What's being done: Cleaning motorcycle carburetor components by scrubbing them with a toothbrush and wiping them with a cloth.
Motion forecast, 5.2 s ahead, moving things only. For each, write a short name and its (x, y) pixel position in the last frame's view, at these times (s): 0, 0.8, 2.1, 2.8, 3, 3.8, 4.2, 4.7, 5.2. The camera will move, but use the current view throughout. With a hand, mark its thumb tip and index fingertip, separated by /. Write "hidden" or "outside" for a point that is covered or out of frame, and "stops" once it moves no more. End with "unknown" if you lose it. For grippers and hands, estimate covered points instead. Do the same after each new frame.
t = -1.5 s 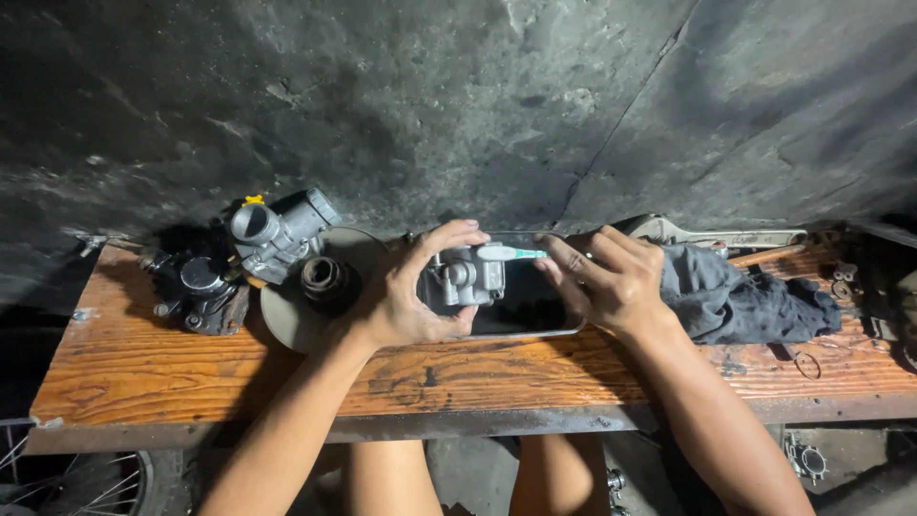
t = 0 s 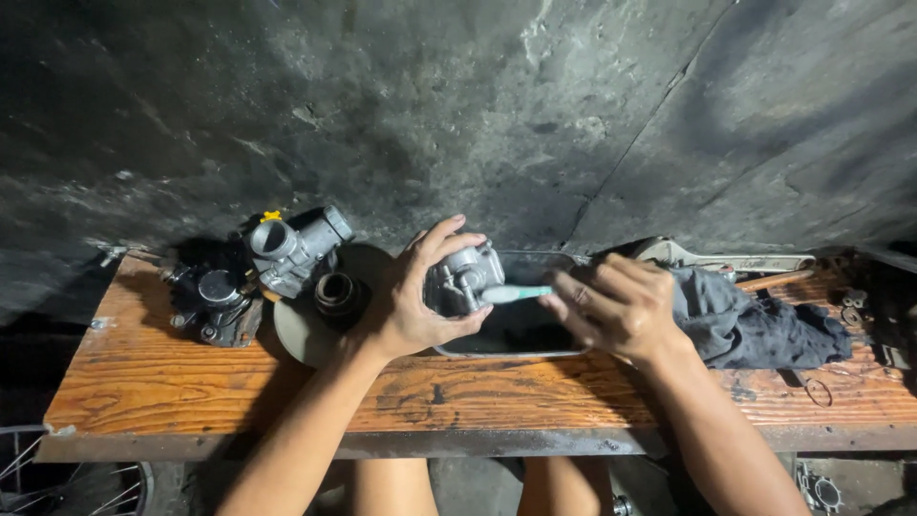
silver carburetor float bowl: (468, 277) (481, 289) (478, 287) (472, 284) (478, 285) (457, 252) (453, 249) (454, 241) (460, 245)
white and teal toothbrush: (539, 291) (537, 282) (536, 300) (536, 283) (544, 280) (533, 269) (526, 279) (536, 266) (551, 252)
left hand: (487, 305)/(467, 224) (485, 319)/(484, 235) (483, 316)/(487, 231) (480, 309)/(491, 234) (481, 307)/(495, 239) (479, 278)/(446, 221) (474, 272)/(422, 209) (469, 278)/(436, 211) (457, 272)/(446, 212)
right hand: (561, 289)/(559, 277) (557, 284)/(551, 271) (553, 299)/(551, 288) (549, 288)/(547, 278) (556, 285)/(559, 274) (551, 272)/(566, 279) (541, 282)/(557, 290) (553, 273)/(572, 279) (572, 259)/(571, 239)

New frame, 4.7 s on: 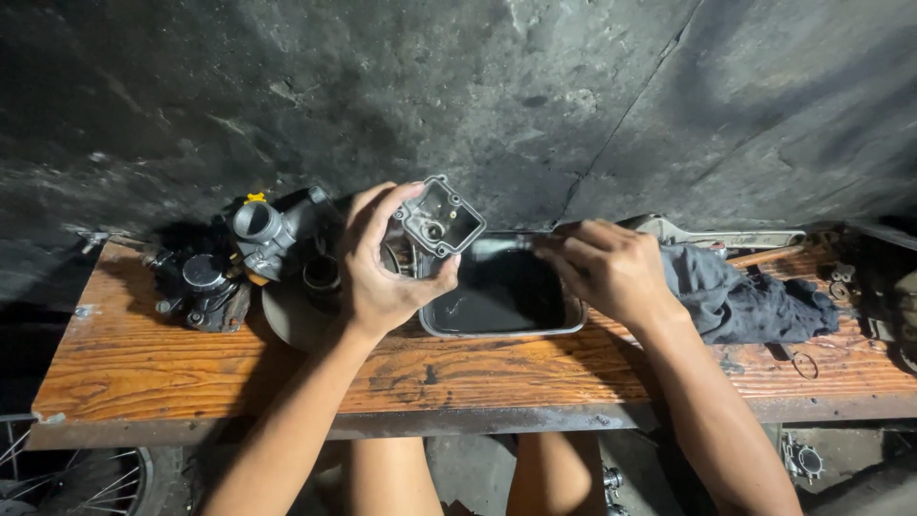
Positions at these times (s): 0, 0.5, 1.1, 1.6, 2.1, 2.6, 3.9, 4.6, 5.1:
silver carburetor float bowl: (441, 219) (448, 223) (457, 230) (462, 233) (462, 234) (463, 235) (450, 236) (467, 237) (474, 235)
white and teal toothbrush: (527, 244) (542, 229) (511, 244) (508, 246) (517, 248) (539, 224) (516, 259) stops
left hand: (458, 257)/(421, 188) (446, 252)/(432, 188) (458, 243)/(474, 217) (456, 248)/(470, 214) (460, 263)/(457, 200) (462, 269)/(453, 199) (454, 248)/(455, 208) (459, 252)/(478, 250) (458, 249)/(485, 242)
right hand: (545, 251)/(563, 256) (564, 236)/(562, 215) (540, 258)/(529, 245) (536, 258)/(523, 248) (553, 263)/(547, 259) (565, 235)/(557, 225) (536, 259)/(544, 259) (535, 262)/(543, 260) (529, 268)/(543, 270)

